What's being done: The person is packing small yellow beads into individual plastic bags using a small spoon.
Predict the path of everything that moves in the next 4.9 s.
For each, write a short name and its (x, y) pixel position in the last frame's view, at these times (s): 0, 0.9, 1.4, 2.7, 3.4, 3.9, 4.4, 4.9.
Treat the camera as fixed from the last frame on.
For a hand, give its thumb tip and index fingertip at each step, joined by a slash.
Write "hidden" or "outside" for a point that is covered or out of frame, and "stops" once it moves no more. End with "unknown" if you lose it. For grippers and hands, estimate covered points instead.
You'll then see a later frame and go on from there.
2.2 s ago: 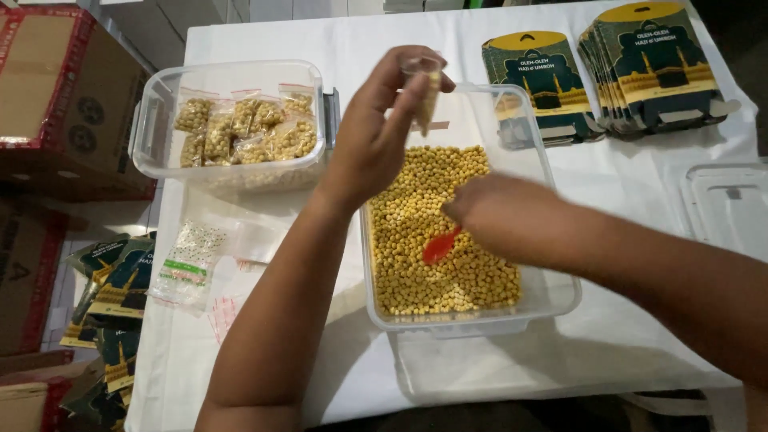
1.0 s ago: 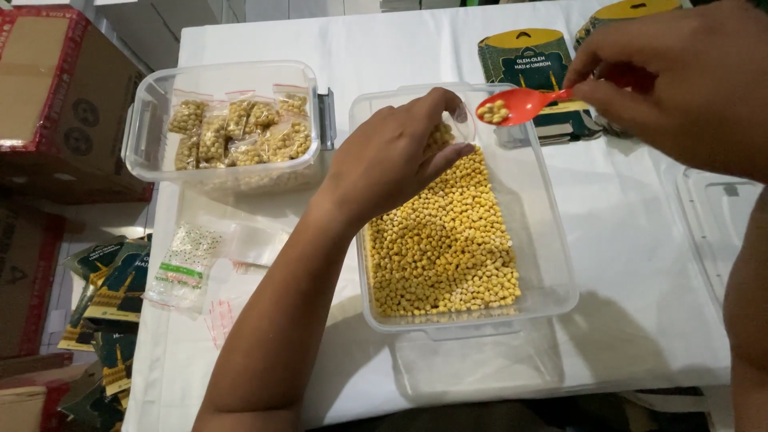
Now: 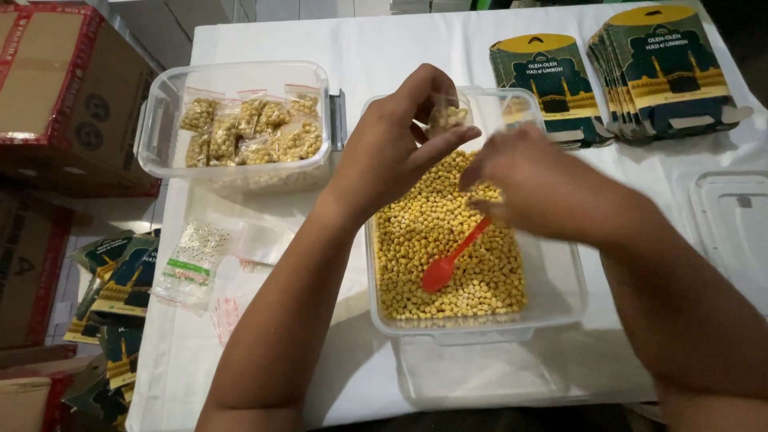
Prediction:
small clear zip bag: (446, 116) (467, 122) (461, 127) (409, 87) (306, 101) stops
small clear zip bag: hidden hidden hidden hidden hidden hidden (238, 313) (214, 289)
left hand: (478, 137)/(448, 110) (457, 104)/(449, 109) (452, 103)/(445, 109) (386, 51)/(387, 53) (317, 98)/(315, 86) (230, 84)/(226, 65) (227, 339)/(235, 339) (203, 316)/(207, 309)
right hand: (474, 213)/(462, 196) (485, 92)/(486, 97) (475, 106)/(477, 105) (476, 109)/(478, 119) (452, 146)/(460, 149) (450, 159)/(459, 155) (450, 161)/(463, 154) (448, 166)/(458, 159)

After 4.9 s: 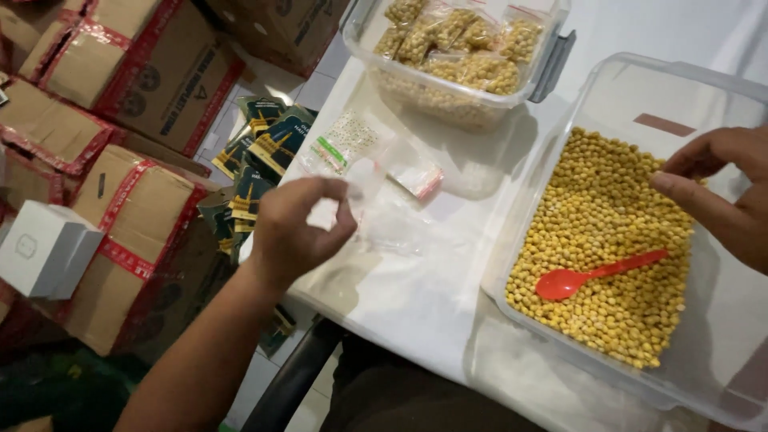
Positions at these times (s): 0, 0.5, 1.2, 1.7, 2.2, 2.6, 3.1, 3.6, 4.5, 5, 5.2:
small clear zip bag: (364, 184) (689, 192) (691, 173) (719, 150) (764, 138) outside outside (753, 149) outside outside outside
left hand: (345, 203)/(350, 198) (669, 161)/(708, 176) (742, 180)/outside (747, 137)/outside outside/(750, 158) outside outside/(760, 135) (739, 154)/(723, 144) outside outside outside
right hand: (653, 175)/(669, 173) (696, 227)/(713, 139) (740, 169)/(727, 166) (743, 156)/(745, 156) (743, 152)/(752, 156) (767, 146)/outside outside outside outside outside outside

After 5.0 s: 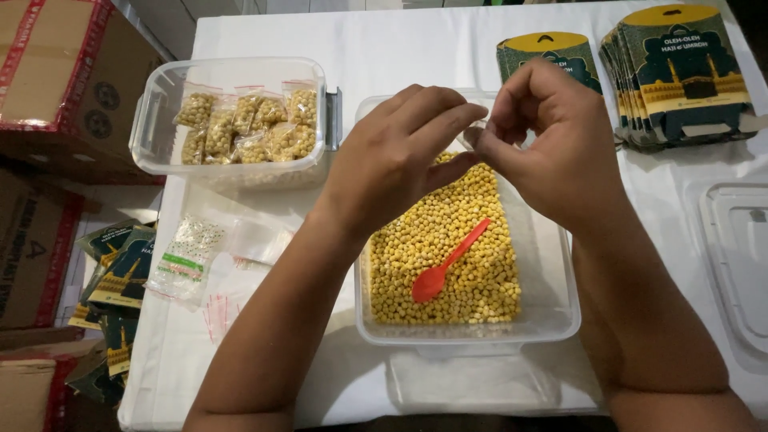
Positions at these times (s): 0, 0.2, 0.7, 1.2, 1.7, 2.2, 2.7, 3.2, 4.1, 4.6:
red plastic spoon: (445, 266) (445, 266) (454, 279) (450, 307) (425, 254) (414, 289) (486, 212) (567, 137) (537, 140) (535, 146)
small clear zip bag: (469, 134) (458, 122) (453, 116) (451, 112) (450, 107) (444, 106) (451, 128) (463, 147) (459, 161) (456, 162)
left hand: (479, 151)/(477, 112) (478, 141)/(467, 94) (466, 134)/(457, 103) (462, 131)/(455, 94) (459, 128)/(453, 86) (454, 123)/(452, 95) (472, 146)/(464, 111) (482, 168)/(470, 132) (490, 176)/(472, 142) (483, 176)/(474, 140)
right hand: (470, 130)/(502, 125) (507, 115)/(522, 113) (470, 262)/(468, 263) (468, 285)/(465, 289) (449, 252)/(417, 228) (428, 280)/(441, 287) (502, 207)/(506, 205) (592, 126)/(599, 116) (563, 129)/(577, 126) (566, 125)/(595, 149)

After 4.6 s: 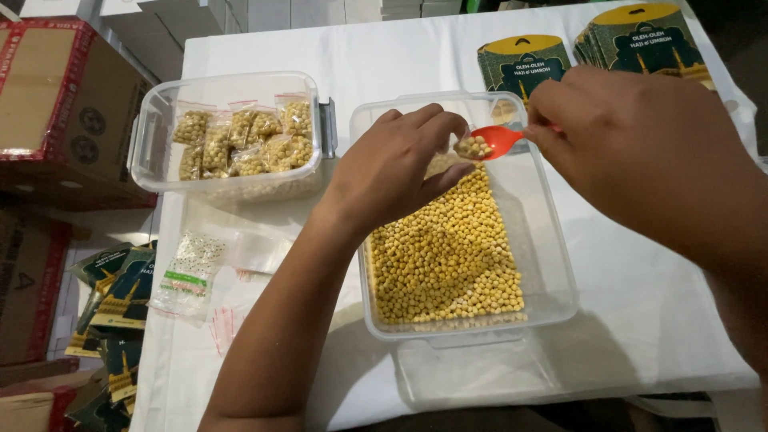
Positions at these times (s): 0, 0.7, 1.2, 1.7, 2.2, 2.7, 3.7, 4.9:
red plastic spoon: (518, 134) (474, 205) (446, 263) (437, 285) (501, 205) (537, 119) (429, 279) (542, 133)
small clear zip bag: (446, 157) (441, 106) (440, 110) (439, 114) (434, 133) (446, 153) (438, 109) (453, 160)
left hand: (472, 168)/(462, 136) (454, 122)/(445, 99) (451, 125)/(445, 92) (451, 128)/(445, 100) (461, 146)/(452, 122) (472, 166)/(461, 136) (451, 121)/(442, 101) (478, 176)/(468, 141)
right hand: (546, 115)/(573, 136) (492, 199)/(492, 214) (456, 256)/(460, 269) (450, 281)/(457, 291) (523, 203)/(522, 209) (565, 113)/(563, 109) (446, 267)/(449, 276) (564, 119)/(575, 128)

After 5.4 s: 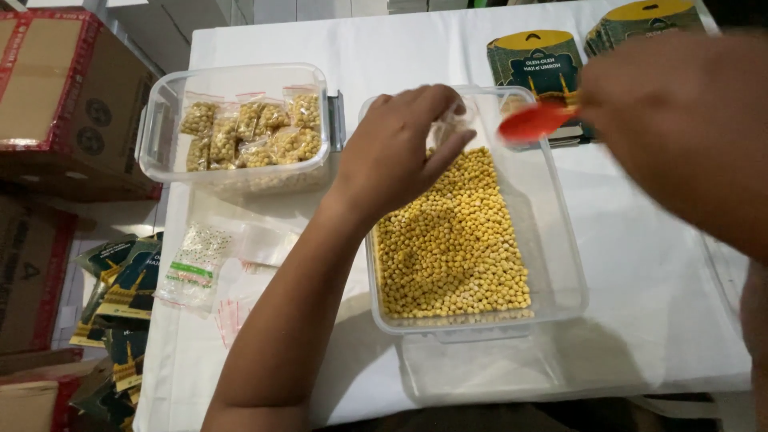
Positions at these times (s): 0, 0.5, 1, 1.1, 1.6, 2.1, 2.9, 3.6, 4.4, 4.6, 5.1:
red plastic spoon: (562, 113) (430, 261) (484, 223) (490, 212) (445, 267) (517, 179) (553, 114) (560, 102) (495, 200) (464, 279) (511, 185)
small clear zip bag: (446, 128) (451, 105) (446, 101) (445, 106) (444, 110) (449, 127) (459, 147) (459, 140) (456, 124) stops
left hand: (472, 133)/(463, 116) (464, 114)/(455, 100) (465, 112)/(453, 93) (467, 115)/(453, 95) (465, 115)/(458, 95) (476, 139)/(463, 112) (483, 159)/(472, 129) (485, 148)/(472, 128) (472, 133)/(465, 109) (470, 132)/(464, 107) (477, 130)/(461, 106)
right hand: (600, 101)/(618, 125) (470, 245)/(453, 259) (503, 218)/(508, 229) (508, 207)/(511, 217) (459, 259)/(459, 271) (540, 174)/(536, 178) (584, 104)/(573, 98) (591, 88)/(589, 92) (519, 200)/(521, 209) (491, 262)/(482, 276) (533, 181)/(531, 188)

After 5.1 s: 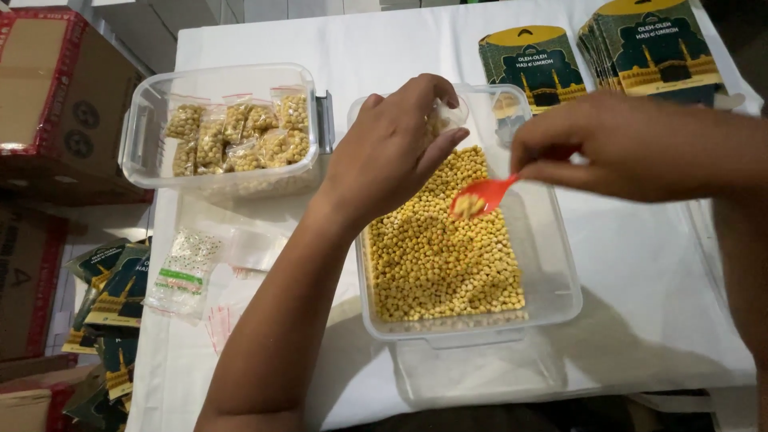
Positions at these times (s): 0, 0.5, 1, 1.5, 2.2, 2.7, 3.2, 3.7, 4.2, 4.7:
red plastic spoon: (503, 185) (533, 95) (479, 226) (448, 252) stops
small clear zip bag: (443, 121) (452, 132) (443, 124) (443, 117) (453, 122) (455, 131) (443, 115) (200, 82) (184, 138) (179, 153)
left hand: (467, 130)/(450, 106) (471, 143)/(455, 116) (471, 138)/(439, 109) (475, 136)/(444, 97) (444, 104)/(437, 104) (459, 116)/(441, 113) (434, 96)/(427, 97) (201, 43)/(176, 52) (217, 153)/(213, 150) (296, 344)/(275, 330)
right hand: (525, 181)/(524, 188) (559, 85)/(581, 91) (492, 216)/(494, 228) (476, 101)/(475, 104) (473, 99)/(474, 102) (461, 113)/(466, 113) (474, 95)/(482, 103) (440, 135)/(438, 108) (431, 171)/(433, 156) (434, 190)/(433, 167)

